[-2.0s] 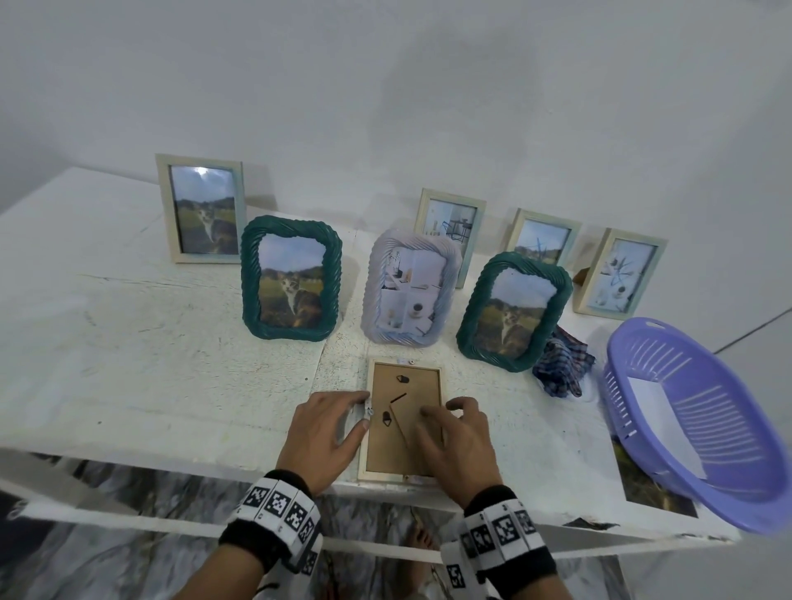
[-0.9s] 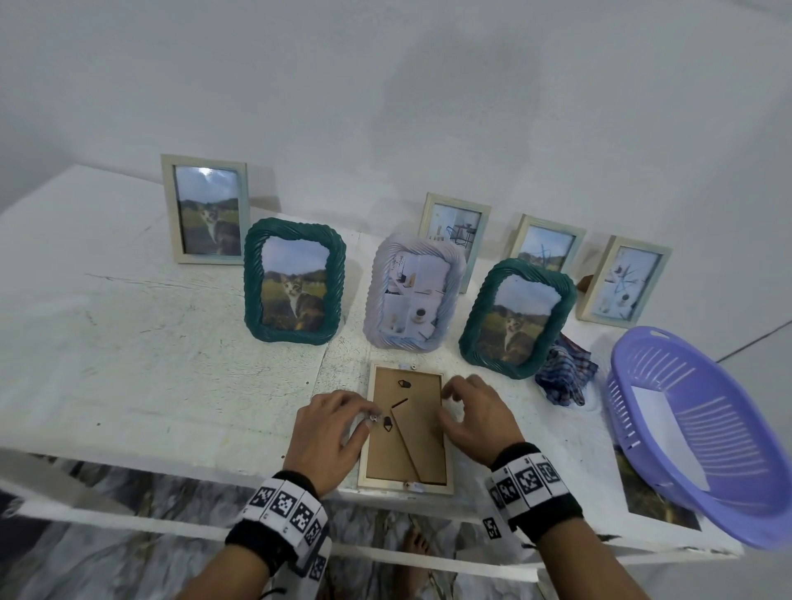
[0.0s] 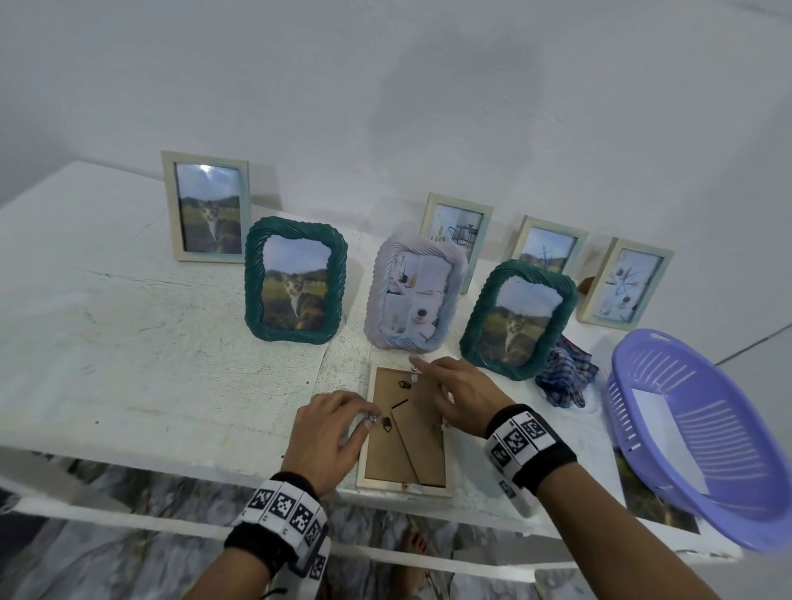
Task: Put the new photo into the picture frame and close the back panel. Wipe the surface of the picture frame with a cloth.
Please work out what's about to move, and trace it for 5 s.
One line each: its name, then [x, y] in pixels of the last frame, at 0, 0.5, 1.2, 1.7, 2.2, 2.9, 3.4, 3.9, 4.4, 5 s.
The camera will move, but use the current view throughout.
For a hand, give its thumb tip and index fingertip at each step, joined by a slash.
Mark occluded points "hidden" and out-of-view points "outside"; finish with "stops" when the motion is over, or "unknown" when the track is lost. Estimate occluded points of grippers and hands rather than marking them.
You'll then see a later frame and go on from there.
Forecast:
light wooden picture frame: [406, 429] [405, 428] [405, 429] [405, 428] [441, 418] [439, 426] [423, 425] [427, 428] [421, 424] [419, 424]
blue checkered cloth: [567, 372] [567, 372] [567, 372] [567, 372] [567, 372] [567, 372] [566, 359] [470, 394] [426, 410] [434, 391]
left hand: [369, 420]/[379, 418] [369, 420]/[378, 416] [368, 422]/[379, 417] [370, 421]/[379, 416] [413, 394]/[426, 380] [400, 389]/[401, 365] [386, 392]/[393, 365] [401, 393]/[408, 360] [387, 391]/[396, 360] [380, 389]/[388, 360]
right hand: [434, 385]/[412, 360] [409, 491]/[418, 412] [408, 466]/[415, 423] [414, 472]/[416, 423] [464, 417]/[455, 385] [544, 392]/[542, 383] [570, 377]/[576, 368] [451, 433]/[461, 415] [430, 427]/[417, 422] [418, 441]/[423, 396]

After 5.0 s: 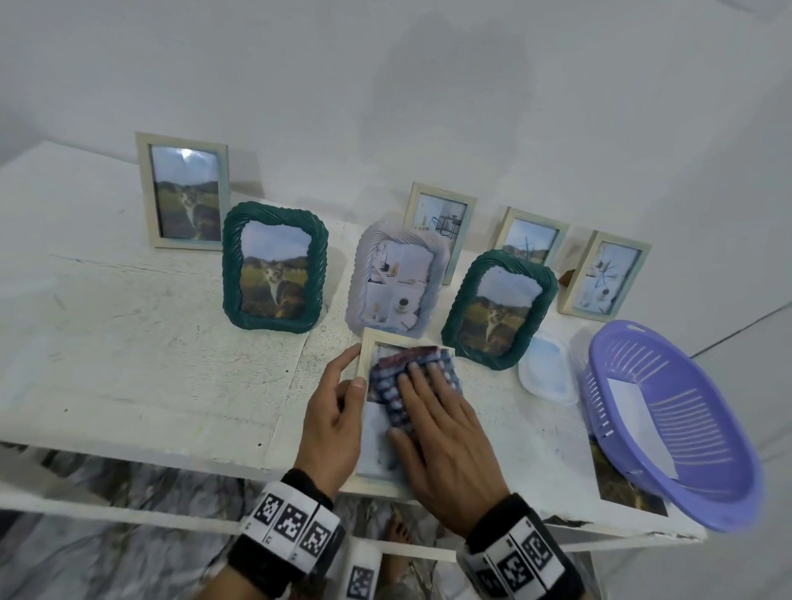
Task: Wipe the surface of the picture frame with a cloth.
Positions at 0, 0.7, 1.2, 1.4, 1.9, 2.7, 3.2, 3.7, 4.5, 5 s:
light wooden picture frame: [396, 411] [382, 408] [380, 400] [376, 409] [378, 407] [377, 399] [384, 404] [387, 402] [381, 412] [378, 413]
blue checkered cloth: [412, 377] [388, 423] [375, 414] [389, 391] [403, 412] [381, 374] [396, 374] [397, 357] [405, 362] [399, 370]
left hand: [358, 375]/[367, 347] [339, 375]/[349, 345] [332, 365]/[339, 333] [331, 373]/[337, 339] [331, 368]/[335, 336] [331, 359]/[338, 327] [343, 365]/[348, 332] [345, 367]/[346, 331] [340, 372]/[344, 339] [336, 369]/[338, 334]
right hand: [395, 427]/[402, 383] [367, 492]/[363, 444] [359, 487]/[353, 443] [394, 439]/[388, 406] [421, 453]/[406, 423] [377, 421]/[369, 383] [401, 426]/[393, 377] [400, 407]/[391, 362] [420, 418]/[402, 378] [421, 429]/[395, 392]

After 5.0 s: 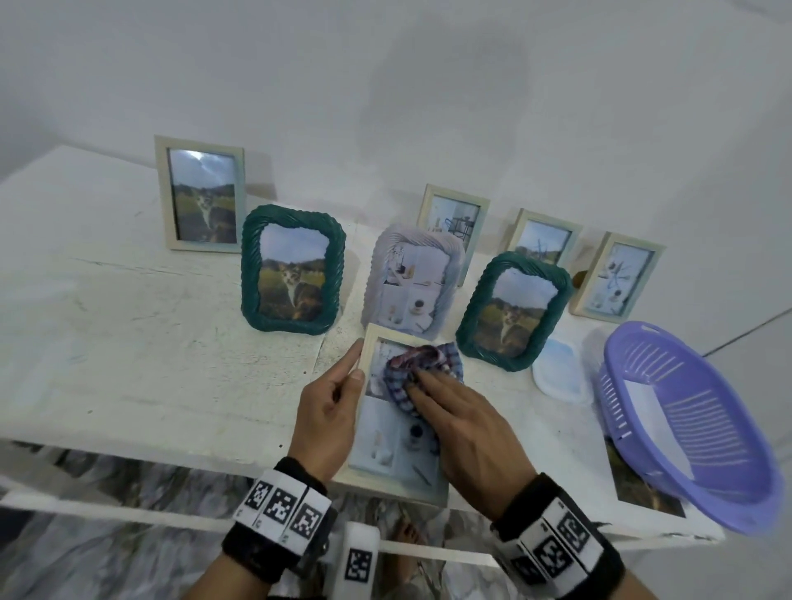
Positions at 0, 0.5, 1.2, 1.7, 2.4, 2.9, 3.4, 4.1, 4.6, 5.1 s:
light wooden picture frame: [400, 414] [411, 419] [414, 406] [419, 373] [458, 344] [504, 324] [489, 304] [443, 271] [444, 235] [377, 79]
blue checkered cloth: [422, 371] [424, 368] [451, 418] [559, 372] [573, 347] [567, 362] stops
left hand: [357, 370]/[359, 335] [374, 377]/[377, 343] [372, 363]/[374, 330] [378, 340]/[380, 310] [418, 311]/[420, 280] [465, 291]/[467, 274] [514, 293]/[475, 272] [442, 245]/[422, 226] [385, 150]/[432, 216] outside/[360, 58]
right hand: [444, 430]/[415, 394] [438, 428]/[416, 383] [481, 481]/[443, 458] [567, 403]/[559, 392] [555, 360]/[550, 345] [557, 332]/[530, 314] [494, 308]/[497, 277] [490, 255]/[453, 267] [504, 204]/[454, 218] [430, 68]/[414, 75]

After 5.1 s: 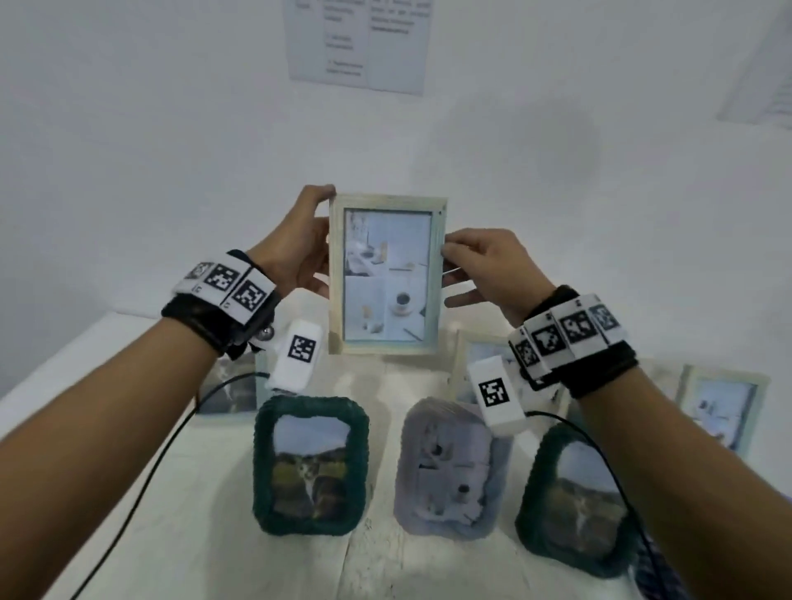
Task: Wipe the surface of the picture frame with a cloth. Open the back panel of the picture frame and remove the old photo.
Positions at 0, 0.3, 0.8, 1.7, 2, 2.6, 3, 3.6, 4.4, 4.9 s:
light wooden picture frame: [387, 275] [364, 303] [360, 346] [362, 367] stops
light wooden picture frame: [483, 359] [483, 359] [483, 359] [483, 359] [483, 359] [501, 328] [574, 346] outside outside outside
photo of furniture collage: [490, 372] [490, 372] [490, 372] [490, 372] [490, 372] [501, 328] [574, 346] outside hidden hidden
left hand: [335, 191]/[370, 244] [326, 243]/[350, 273] [334, 299]/[347, 325] [369, 280]/[364, 282] [448, 322]/[446, 308] [480, 273]/[474, 279] [526, 252]/[525, 272] outside/[566, 571] outside outside
right hand: [446, 248]/[429, 254] [410, 274]/[405, 257] [396, 302]/[397, 302] [466, 287]/[456, 283] [514, 336]/[508, 322] [540, 285]/[533, 282] [633, 304]/[582, 308] outside/[575, 590] outside outside

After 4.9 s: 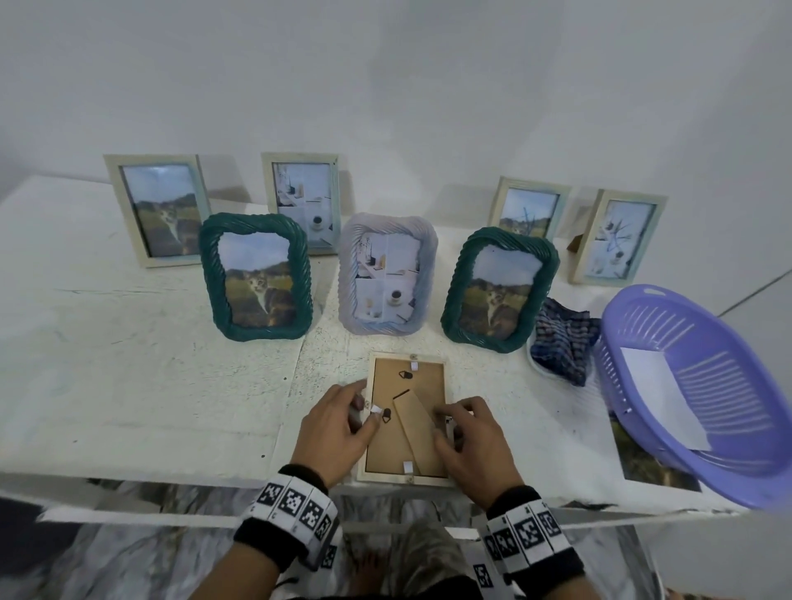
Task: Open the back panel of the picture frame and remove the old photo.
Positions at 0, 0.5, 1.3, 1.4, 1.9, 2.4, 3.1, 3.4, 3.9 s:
light wooden picture frame: [407, 418] [410, 418] [416, 429] [416, 428] [417, 430] stops
brown cardboard back panel: [407, 418] [410, 418] [415, 429] [415, 429] [415, 429] [415, 429] [415, 429] [414, 429] [475, 421]
left hand: [378, 410]/[370, 378] [374, 391]/[365, 389] [385, 404]/[377, 392] [385, 404]/[377, 387] [383, 407]/[377, 388] [381, 406]/[375, 387] [381, 407]/[374, 390] [378, 421]/[379, 400] [375, 421]/[376, 398]
right hand: [434, 431]/[434, 410] [436, 423]/[442, 422] [431, 381]/[444, 365] [420, 373]/[436, 355] [428, 363]/[438, 369] [418, 496]/[434, 492] [417, 500]/[408, 478] [410, 463]/[422, 440] [479, 431]/[482, 418]

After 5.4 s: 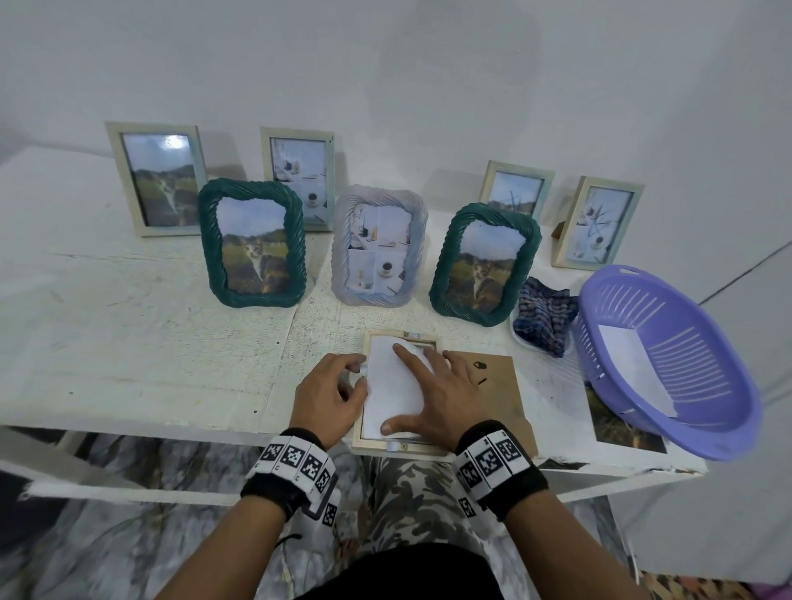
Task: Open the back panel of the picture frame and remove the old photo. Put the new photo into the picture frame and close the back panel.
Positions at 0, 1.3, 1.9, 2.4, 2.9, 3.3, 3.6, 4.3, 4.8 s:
light wooden picture frame: [401, 391] [433, 384] stops
photo of furniture collage: [395, 387] [404, 392] [604, 476] [665, 488] [649, 425] [626, 427] stops
purple plastic basket: [666, 359] [666, 359] [666, 359] [675, 358] [721, 350] [721, 364] [728, 362] [723, 362] [755, 396]
white-backed photo print: [635, 369] [635, 369] [635, 369] [635, 369] [635, 369] [635, 369] [635, 369] [633, 370] [727, 289]
left hand: [363, 381]/[365, 358] [378, 367]/[379, 356] [512, 386]/[523, 374] [630, 411]/[624, 373] [664, 385]/[644, 358] [646, 412]/[638, 382] [651, 407]/[639, 382] [646, 405]/[634, 380] [632, 315]/[617, 285]
right hand: [381, 426]/[400, 342] [439, 405]/[438, 371] [638, 506]/[630, 504] [691, 561]/[676, 517] [667, 460]/[657, 444] [729, 454]/[718, 450] [791, 323]/[782, 308] [604, 337]/[597, 308] [720, 236]/[701, 222]

